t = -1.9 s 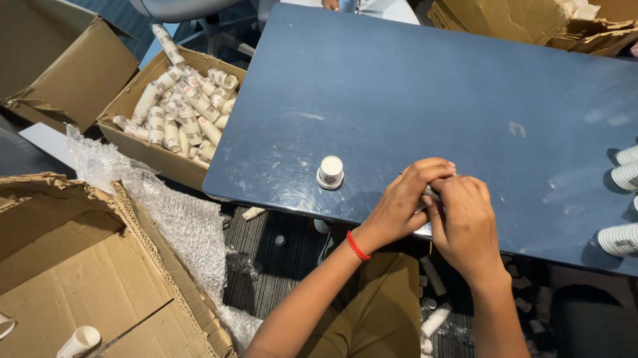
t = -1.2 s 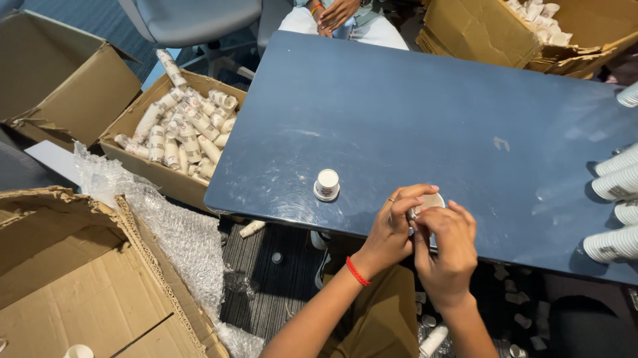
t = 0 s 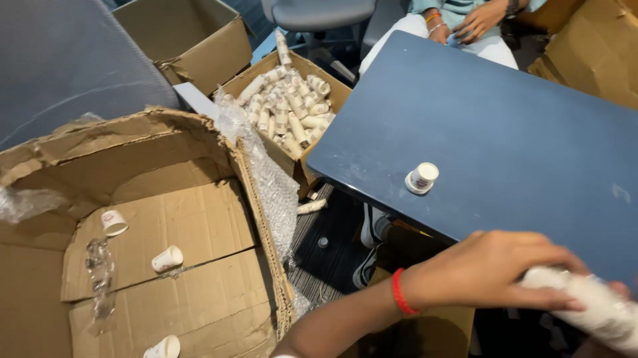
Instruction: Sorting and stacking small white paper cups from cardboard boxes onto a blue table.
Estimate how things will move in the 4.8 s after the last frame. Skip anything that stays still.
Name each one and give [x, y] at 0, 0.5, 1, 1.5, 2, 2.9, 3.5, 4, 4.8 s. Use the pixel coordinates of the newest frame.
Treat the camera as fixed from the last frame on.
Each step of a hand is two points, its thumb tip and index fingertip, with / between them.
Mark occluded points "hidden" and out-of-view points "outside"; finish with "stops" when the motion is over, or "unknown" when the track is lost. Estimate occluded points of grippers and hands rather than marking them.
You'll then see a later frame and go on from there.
plastic-wrapped sleeve of paper cups: [588, 303] [344, 102] [261, 94] [261, 94] hidden hidden hidden hidden hidden
short stack of white paper cups: [422, 178] [422, 178] [413, 184] [411, 188] [398, 185] [238, 320] [263, 279] [239, 289] [226, 320]
white paper cup with red print: [167, 260] [167, 260] [167, 260] [167, 260] [167, 260] [128, 216] [203, 268] [193, 331] [201, 316]
white paper cup with red print: [114, 222] [114, 222] [114, 222] [114, 222] [114, 222] [104, 214] [169, 282] [179, 347] hidden
left hand: [558, 308]/[556, 281] [346, 133]/[362, 120] [350, 183]/[356, 151] [383, 228]/[391, 191] [189, 237]/[181, 219] [132, 222]/[117, 211] [173, 283]/[189, 264] [172, 338]/[203, 286] [204, 328]/[185, 284]
right hand: [585, 305]/[598, 294] [445, 195]/[476, 175] [399, 198]/[416, 173] [401, 197]/[419, 177] [383, 200]/[406, 182] [229, 344]/[223, 313] [245, 301]/[265, 276] [218, 312]/[238, 281] [217, 342]/[204, 310]

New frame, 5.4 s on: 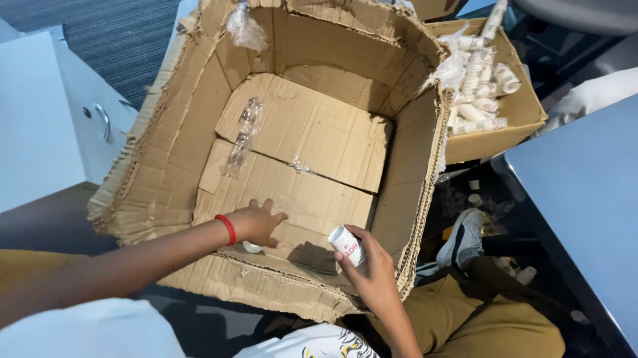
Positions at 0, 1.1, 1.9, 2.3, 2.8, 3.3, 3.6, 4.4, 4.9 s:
short stack of white paper cups: [348, 247] [343, 249] [366, 240] [367, 242] [367, 244] [360, 248] [361, 246] [420, 255] outside
white paper cup with red print: hidden hidden [271, 231] [296, 194] [325, 152] [205, 228] [217, 208] [433, 245] outside
white paper cup with red print: [252, 246] hidden hidden hidden hidden [211, 243] [224, 216] [396, 255] outside
crumpled clear plastic wrappers: hidden [279, 174] [281, 153] [295, 112] [299, 114] [304, 118] stops
left hand: [278, 248]/[285, 216] [312, 270]/[317, 260] [282, 231]/[278, 220] [269, 156]/[262, 148] [326, 157]/[324, 147] [227, 244]/[220, 235] [237, 215]/[231, 204] [409, 244]/[396, 235] [593, 312]/[602, 337]
right hand: [337, 254]/[348, 231] [332, 258]/[342, 235] [355, 244]/[366, 223] [357, 244]/[366, 224] [355, 247]/[365, 226] [350, 252]/[358, 230] [349, 250]/[357, 229] [421, 271]/[427, 239] outside

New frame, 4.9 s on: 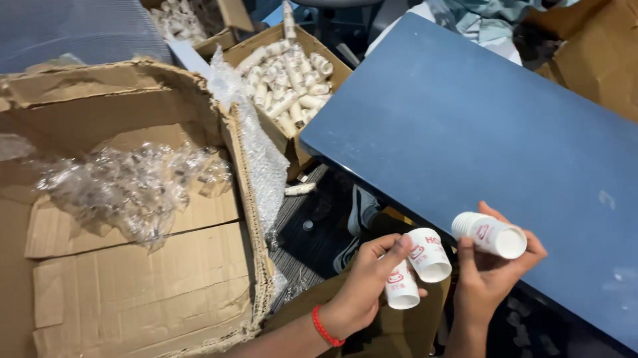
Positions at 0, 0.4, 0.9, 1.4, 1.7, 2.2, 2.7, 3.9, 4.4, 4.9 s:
short stack of white paper cups: [488, 235] [488, 202] [507, 203] [511, 208] [503, 201] [512, 198] [510, 193] [450, 217] stops
white paper cup with red print: [428, 255] [475, 238] [474, 246] [519, 203] hidden hidden hidden hidden hidden hidden
white paper cup with red print: [401, 285] [447, 266] [443, 270] [461, 257] [478, 211] [515, 192] [514, 189] hidden hidden hidden
left hand: [405, 236]/[424, 250] [454, 218]/[474, 232] [457, 230]/[470, 246] [448, 243]/[459, 242] [475, 211]/[479, 185] [536, 209]/[517, 181] [524, 208]/[515, 163] outside/[360, 351] outside [72, 357]/[82, 332]
right hand: [465, 232]/[509, 227] [466, 202]/[504, 194] [463, 261]/[482, 240] [509, 209]/[540, 200] [489, 204]/[521, 194] [496, 211]/[547, 195] [487, 206]/[545, 186] [454, 240]/[497, 233] [211, 349]/[212, 328] [181, 317]/[190, 273]

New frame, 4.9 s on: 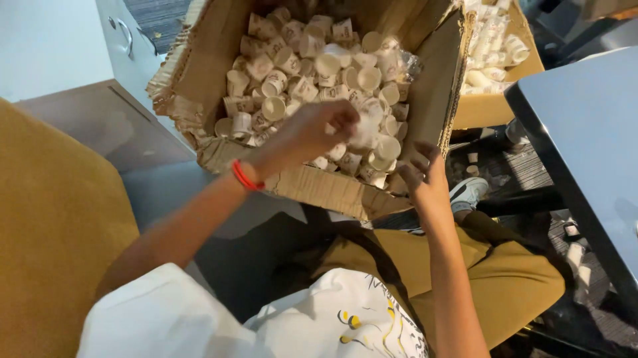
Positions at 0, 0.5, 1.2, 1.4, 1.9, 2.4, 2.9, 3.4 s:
bunch of white paper cups: hidden hidden [344, 130] [343, 123] [342, 97] [366, 89] [370, 96] [410, 103]
left hand: [354, 136]/[358, 126] [303, 95]/[286, 83] [355, 111]/[352, 120] [358, 103]/[353, 112] [362, 76]/[357, 84] [391, 72]/[379, 84] [396, 84]/[371, 92] [441, 92]/[411, 86]
right hand: [400, 167]/[417, 143] [366, 113]/[380, 113] [361, 104]/[356, 104] [357, 100]/[354, 102] [360, 78]/[350, 82] [388, 74]/[376, 77] [394, 86]/[380, 85] [438, 93]/[426, 89]

